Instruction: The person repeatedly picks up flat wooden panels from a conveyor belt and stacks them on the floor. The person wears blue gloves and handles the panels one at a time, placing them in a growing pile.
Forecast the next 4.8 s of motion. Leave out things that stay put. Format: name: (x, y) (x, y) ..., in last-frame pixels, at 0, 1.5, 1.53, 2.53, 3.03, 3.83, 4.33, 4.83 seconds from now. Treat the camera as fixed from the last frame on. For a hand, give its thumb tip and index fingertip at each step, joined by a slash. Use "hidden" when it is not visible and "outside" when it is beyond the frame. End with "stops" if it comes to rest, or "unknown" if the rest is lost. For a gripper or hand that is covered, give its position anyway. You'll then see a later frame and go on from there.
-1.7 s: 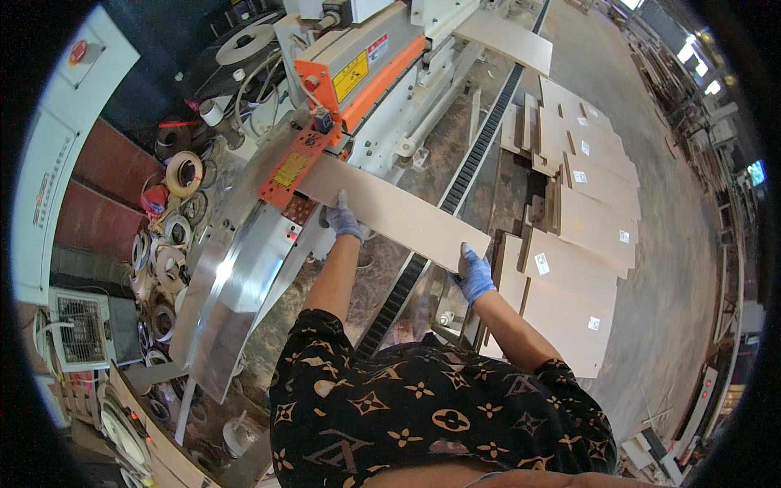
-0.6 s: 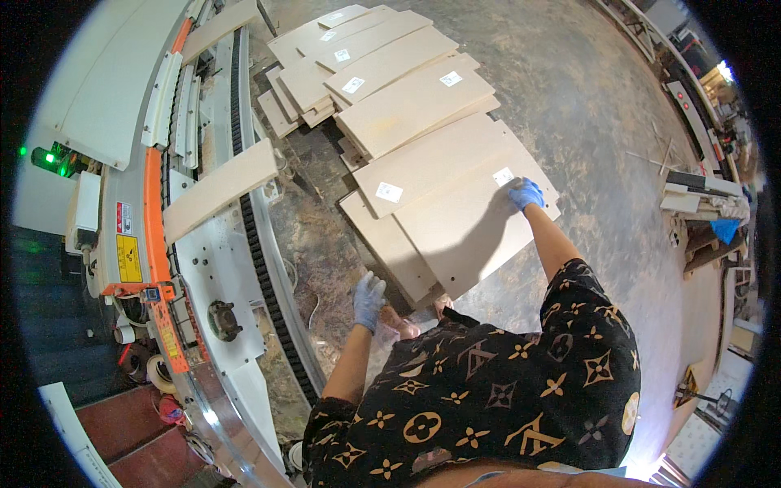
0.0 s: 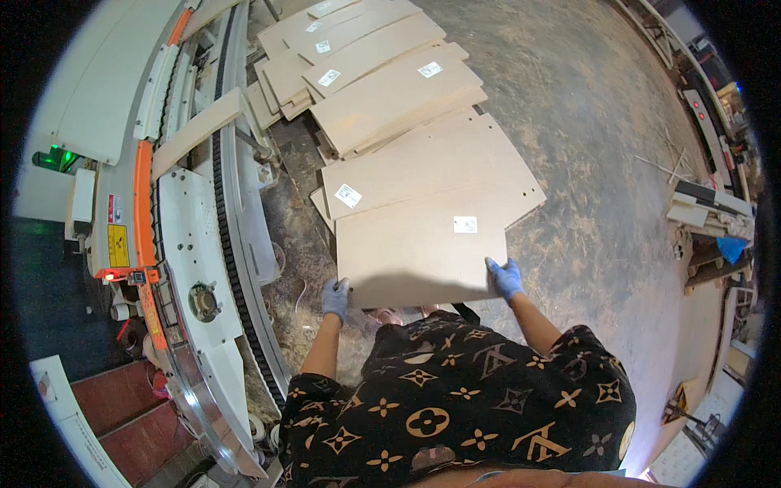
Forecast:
large wooden panel with label and holes: (421, 250) (220, 335) (220, 334) (174, 38) stops
narrow wooden panel with end label: (397, 171) (397, 171) (397, 171) (396, 175) (400, 209) (193, 340) (154, 330) (144, 281)
left hand: (351, 281)/(344, 277) (233, 384)/(239, 370) (234, 382)/(239, 369) (340, 219)/(316, 209) (331, 227)/(324, 226) (221, 309)/(218, 307) (201, 295)/(199, 297) (187, 264)/(193, 260)
right hand: (491, 256)/(502, 256) (281, 352)/(288, 351) (280, 351)/(287, 349) (463, 177)/(490, 161) (476, 219)/(481, 206) (284, 289)/(285, 274) (246, 273)/(255, 259) (234, 231)/(244, 225)

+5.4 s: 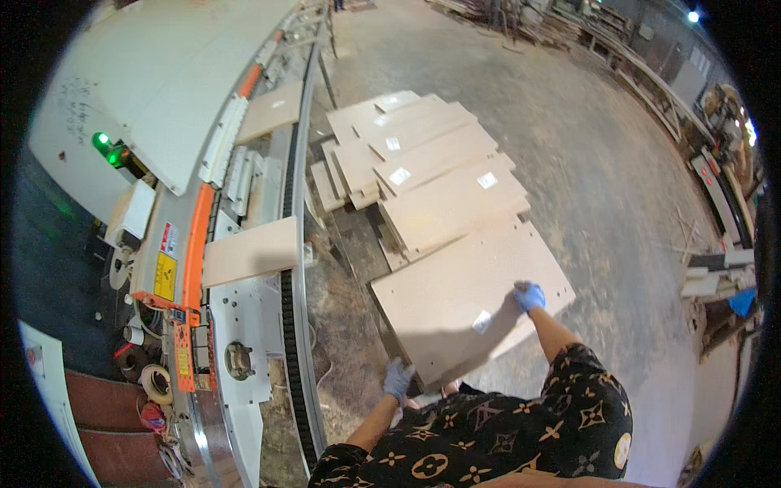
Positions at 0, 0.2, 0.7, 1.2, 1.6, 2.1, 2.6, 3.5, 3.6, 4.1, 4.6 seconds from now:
square wooden panel with label: (449, 305) (443, 313) (398, 323) (273, 382) (241, 409) (237, 406) (225, 357) (270, 98) stops
wide wooden panel with label and holes: hidden hidden (493, 279) (493, 279) (493, 279) (493, 279) (493, 279) (472, 301) (470, 302) (460, 321) (387, 338)
left hand: (415, 369)/(404, 360) (414, 365)/(401, 362) (358, 387)/(344, 380) (240, 433)/(243, 421) (257, 441)/(263, 428) (254, 440)/(261, 428) (235, 390)/(245, 375) (427, 367)/(402, 360) (424, 370)/(399, 361) (378, 370)/(373, 368) (301, 416)/(294, 417)
right hand: (515, 289)/(516, 287) (503, 306)/(512, 302) (471, 325)/(475, 324) (342, 376)/(349, 370) (308, 420)/(321, 413) (299, 418)/(315, 415) (284, 370)/(295, 368) (547, 286)/(562, 277) (548, 286)/(562, 276) (544, 328)/(550, 330) (515, 325)/(510, 339)

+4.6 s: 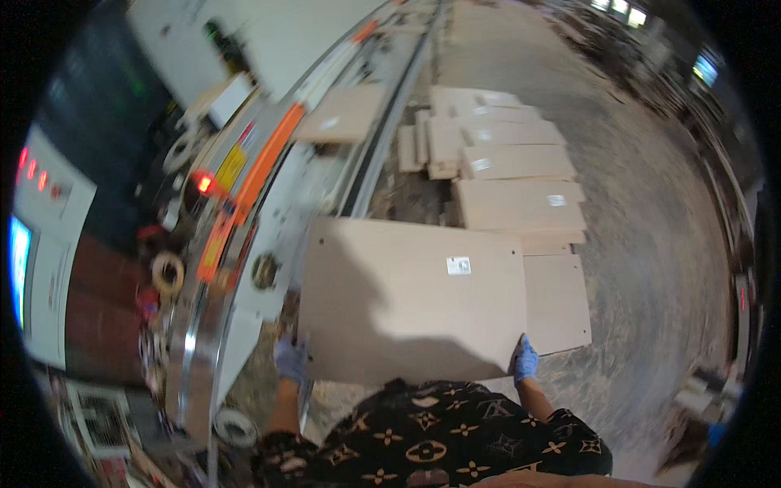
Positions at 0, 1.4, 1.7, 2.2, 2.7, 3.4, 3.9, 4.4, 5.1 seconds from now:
wide wooden panel with label and holes: (412, 299) (306, 310) (303, 285) (321, 233) (404, 55) stops
large plain wooden panel: (555, 303) (555, 303) (555, 303) (555, 303) (507, 306) (481, 320) (484, 325) (373, 318) (297, 308)
left hand: (306, 336)/(298, 335) (242, 349)/(254, 345) (245, 326)/(260, 321) (273, 291)/(260, 289) (429, 347)/(412, 332) (387, 328)/(372, 319) (372, 335)/(368, 326) (247, 351)/(255, 340) (245, 326)/(248, 322)
right hand: (523, 338)/(514, 349) (355, 377)/(359, 373) (356, 345)/(359, 347) (456, 302)/(453, 302) (563, 324)/(582, 319) (538, 372)/(547, 376) (570, 353)/(564, 363) (514, 337)/(501, 332) (401, 338)/(399, 335)

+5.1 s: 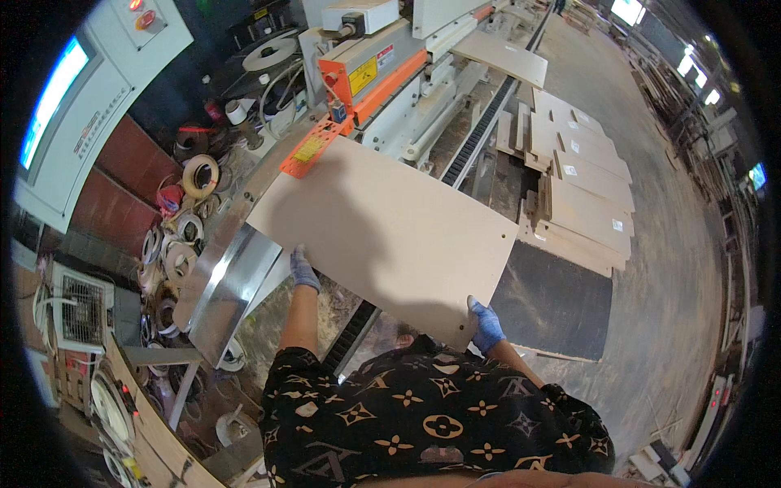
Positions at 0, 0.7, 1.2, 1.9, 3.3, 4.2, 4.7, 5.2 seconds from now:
large plain wooden panel: (381, 238) (419, 210) (538, 28) stops
rectangular wooden panel with label: (589, 216) (589, 216) (586, 221) (579, 221) (372, 208) (383, 155) (510, 18) (510, 18)
slim wooden panel with central label: hidden hidden hidden hidden (591, 207) (591, 207) (580, 219) (565, 227)
left hand: (300, 244)/(301, 240) (317, 192)/(328, 194) (461, 238)/(445, 218) (494, 259)/(489, 247) (341, 206)/(340, 205) (353, 146)/(366, 147) (385, 228)/(378, 220) (481, 236)/(484, 229)
right hand: (472, 298)/(466, 295) (473, 252)/(468, 253) (607, 256)/(612, 263) (625, 252)/(624, 254) (437, 245)/(431, 243) (576, 258)/(575, 260) (620, 254)/(631, 263) (576, 295)/(571, 288)

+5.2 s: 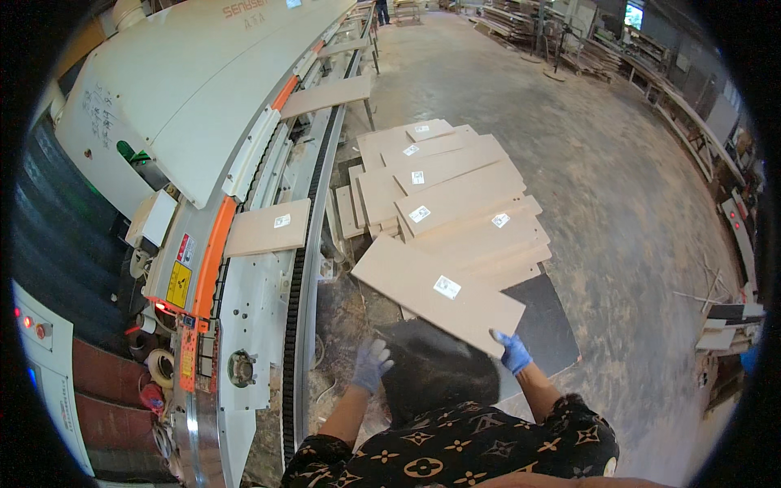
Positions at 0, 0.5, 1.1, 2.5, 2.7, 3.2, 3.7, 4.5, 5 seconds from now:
slim wooden panel with central label: (437, 294) (282, 379) (260, 363) (251, 230) stops
rectangular wooden panel with label: (482, 238) (482, 238) (482, 238) (441, 278) (435, 292) (315, 366) (244, 377) (241, 335) (252, 223)
left hand: (374, 345)/(374, 334) (286, 379)/(287, 377) (238, 368)/(245, 362) (319, 363)/(315, 356) (342, 362)/(338, 352) (309, 378)/(312, 374) (224, 384)/(232, 375) (234, 340)/(228, 329) (261, 369)/(257, 364)
right hand: (497, 332)/(491, 323) (363, 391)/(357, 384) (346, 387)/(342, 383) (495, 307)/(495, 304) (484, 335)/(479, 329) (402, 411)/(394, 396) (318, 403)/(315, 400) (421, 349)/(420, 346) (506, 250)/(525, 242)

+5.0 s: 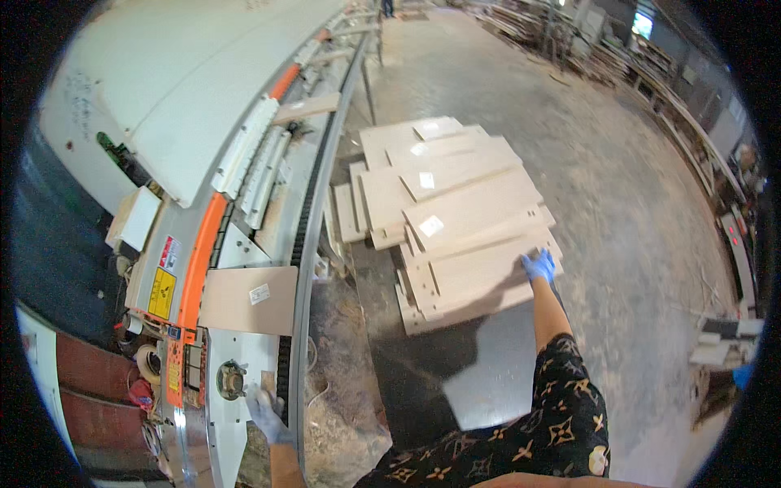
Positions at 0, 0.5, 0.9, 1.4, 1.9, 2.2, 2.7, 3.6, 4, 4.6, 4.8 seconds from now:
small plain wooden panel: (482, 266) (442, 304) (299, 384) (230, 386) (228, 356) (229, 330) (245, 168) stops
long wooden panel with end label: (472, 209) (472, 209) (472, 209) (472, 209) (472, 209) (472, 209) (466, 218) (264, 414) (249, 393) (254, 354) (256, 327)
left hand: (259, 392)/(256, 386) (326, 384)/(322, 379) (317, 391)/(317, 382) (221, 383)/(223, 378) (218, 355)/(230, 347) (208, 331)/(224, 325) (340, 372)/(339, 362) (233, 419)/(238, 409) (227, 391)/(228, 384) (223, 356)/(233, 346) (218, 331)/(231, 321)
right hand: (521, 258)/(541, 250) (485, 325)/(483, 322) (373, 413)/(368, 402) (370, 415)/(366, 410) (417, 392)/(412, 389) (467, 335)/(468, 332) (427, 247)/(427, 258) (354, 423)/(349, 423) (334, 452)/(329, 446) (440, 399)/(442, 392) (481, 412)/(489, 418)

